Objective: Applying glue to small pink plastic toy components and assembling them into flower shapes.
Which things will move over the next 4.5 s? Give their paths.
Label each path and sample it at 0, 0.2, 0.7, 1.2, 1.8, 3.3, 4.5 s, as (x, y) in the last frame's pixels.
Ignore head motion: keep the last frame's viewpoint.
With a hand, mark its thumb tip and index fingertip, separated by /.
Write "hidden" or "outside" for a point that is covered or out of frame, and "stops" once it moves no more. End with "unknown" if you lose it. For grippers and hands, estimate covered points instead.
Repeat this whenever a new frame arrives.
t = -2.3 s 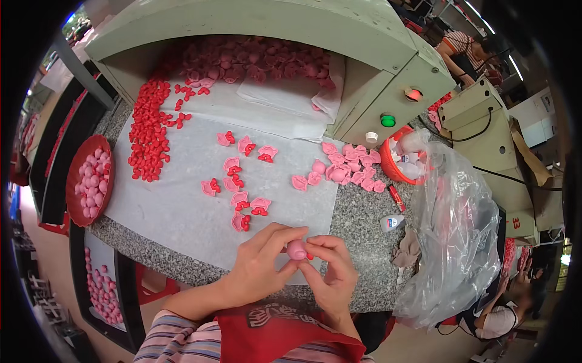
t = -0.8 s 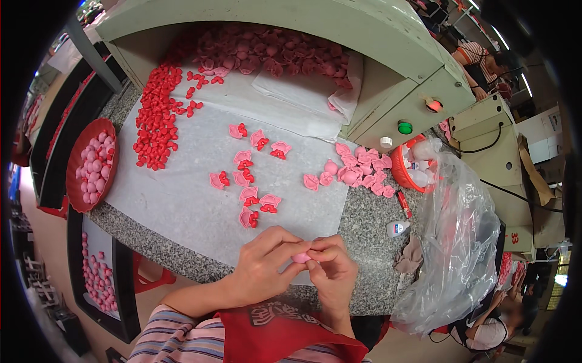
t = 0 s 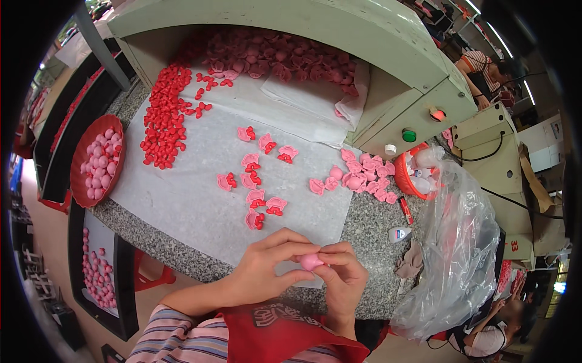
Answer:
pink toy half with red feet: (246, 133) (246, 133) (246, 133) (246, 133) (246, 133) (334, 246) (331, 245)
small white glue bottle: (399, 234) (399, 234) (399, 234) (399, 234) (399, 234) (386, 251) (363, 304)
left hand: (307, 274)/(314, 249) (303, 268)/(313, 248) (301, 267)/(314, 257) (297, 263)/(308, 252) (151, 152)/(150, 145) (325, 232)/(339, 232) (316, 234)/(334, 225)
right hand: (311, 269)/(319, 257) (310, 268)/(316, 256) (310, 270)/(316, 262) (308, 266)/(311, 259) (324, 261)/(325, 252) (380, 250)/(387, 251) (341, 297)/(358, 288)

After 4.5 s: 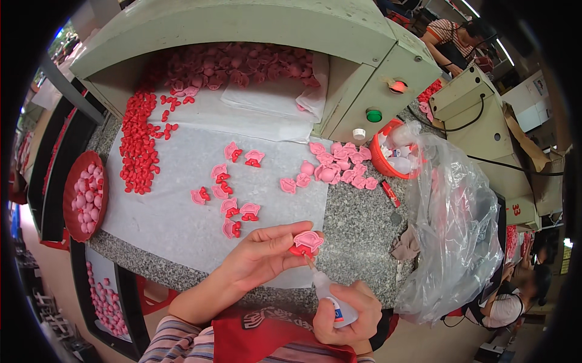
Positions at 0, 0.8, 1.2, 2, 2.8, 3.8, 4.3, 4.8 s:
pink toy half with red feet: (306, 244) (307, 250) (309, 251) (304, 252) (298, 249) (296, 245) stops
small white glue bottle: (335, 304) (333, 303) (338, 304) hidden (360, 294) (361, 291) (358, 293) (355, 290)

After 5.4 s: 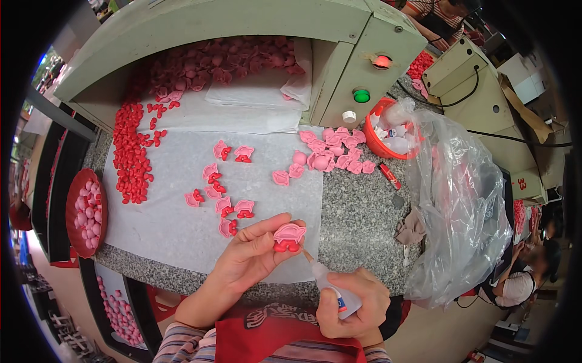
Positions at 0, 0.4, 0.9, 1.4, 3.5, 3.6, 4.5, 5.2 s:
pink toy half with red feet: (289, 237) hidden hidden hidden hidden hidden (271, 215) (278, 221)
small white glue bottle: (337, 293) (338, 294) (333, 302) (329, 299) (325, 301) (325, 301) (398, 214) (395, 210)
right hand: (325, 287)/(335, 276) (325, 288)/(336, 276) (320, 296)/(333, 283) (315, 295)/(326, 280) (311, 295)/(325, 279) (311, 295)/(325, 279) (397, 218)/(403, 208) (294, 185)/(292, 174)

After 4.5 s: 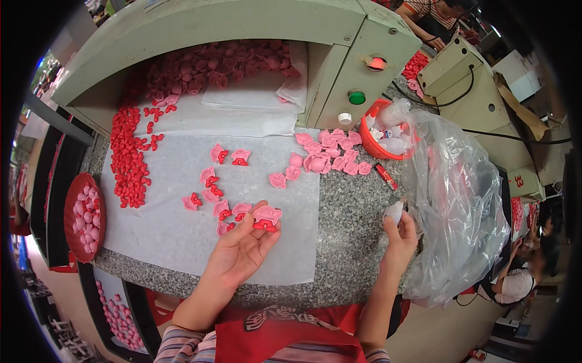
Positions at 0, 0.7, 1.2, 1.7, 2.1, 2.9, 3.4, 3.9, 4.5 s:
pink toy half with red feet: (266, 218) (274, 224) (280, 228) (291, 245) (294, 248) (298, 252) (298, 258) (294, 257) (289, 258)
pink plastic half shell: (277, 181) (282, 181) (313, 220) (288, 248) (286, 250) (288, 252) (289, 258) stops
right hand: (393, 217)/(399, 208) (289, 187)/(287, 177) (322, 226)/(323, 216) (303, 260)/(310, 245) (303, 264)/(312, 249) (304, 262)/(312, 253) (308, 267)/(309, 264) (301, 267)/(304, 267) (294, 271)/(297, 265)

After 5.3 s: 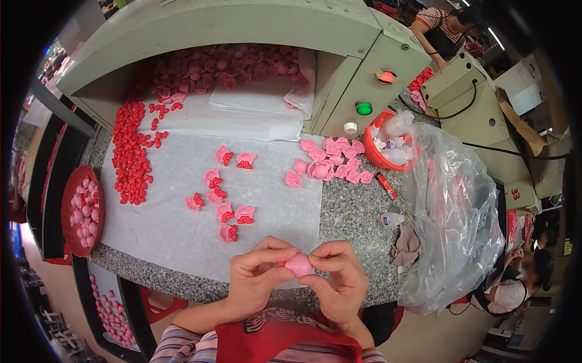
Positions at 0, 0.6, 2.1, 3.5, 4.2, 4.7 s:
pink toy half with red feet: (295, 264) (290, 251) (288, 257) (277, 253) (81, 194) hidden
pink plastic half shell: (299, 265) (293, 253) (281, 254) (272, 257) (81, 194) hidden
left hand: (286, 275)/(293, 253) (274, 250)/(280, 241) (283, 268)/(291, 242) (277, 270)/(281, 243) (83, 191)/(74, 183) (210, 173)/(207, 171)
right hand: (297, 280)/(310, 264) (293, 266)/(306, 248) (296, 265)/(300, 251) (282, 263)/(291, 255) (306, 238)/(304, 232) (397, 252)/(399, 243)

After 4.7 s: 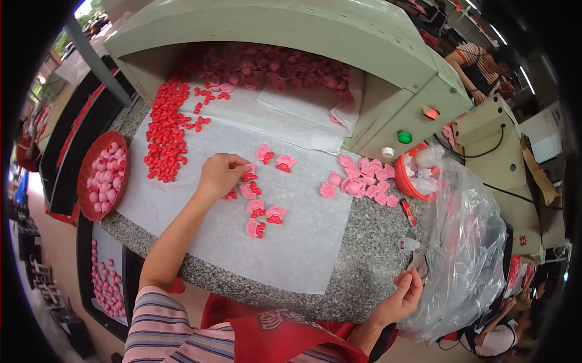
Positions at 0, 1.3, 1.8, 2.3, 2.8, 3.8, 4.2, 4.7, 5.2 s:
small white glue bottle: (408, 244) (352, 308) (351, 306) (352, 306) (352, 306) (366, 301) stops
pink toy half with red feet: (247, 172) (331, 254) (330, 254) (330, 256) (330, 256) (328, 255) (326, 252) hidden hidden
left hand: (245, 168)/(242, 166) (312, 245)/(330, 236) (312, 246)/(330, 236) (312, 246)/(330, 239) (312, 247)/(328, 240) (307, 248)/(324, 236) (304, 244)/(321, 233) unknown
right hand: (408, 276)/(411, 268) (337, 303)/(353, 292) (336, 298)/(351, 289) (337, 298)/(352, 290) (337, 297)/(352, 289) (351, 294)/(364, 287) stops

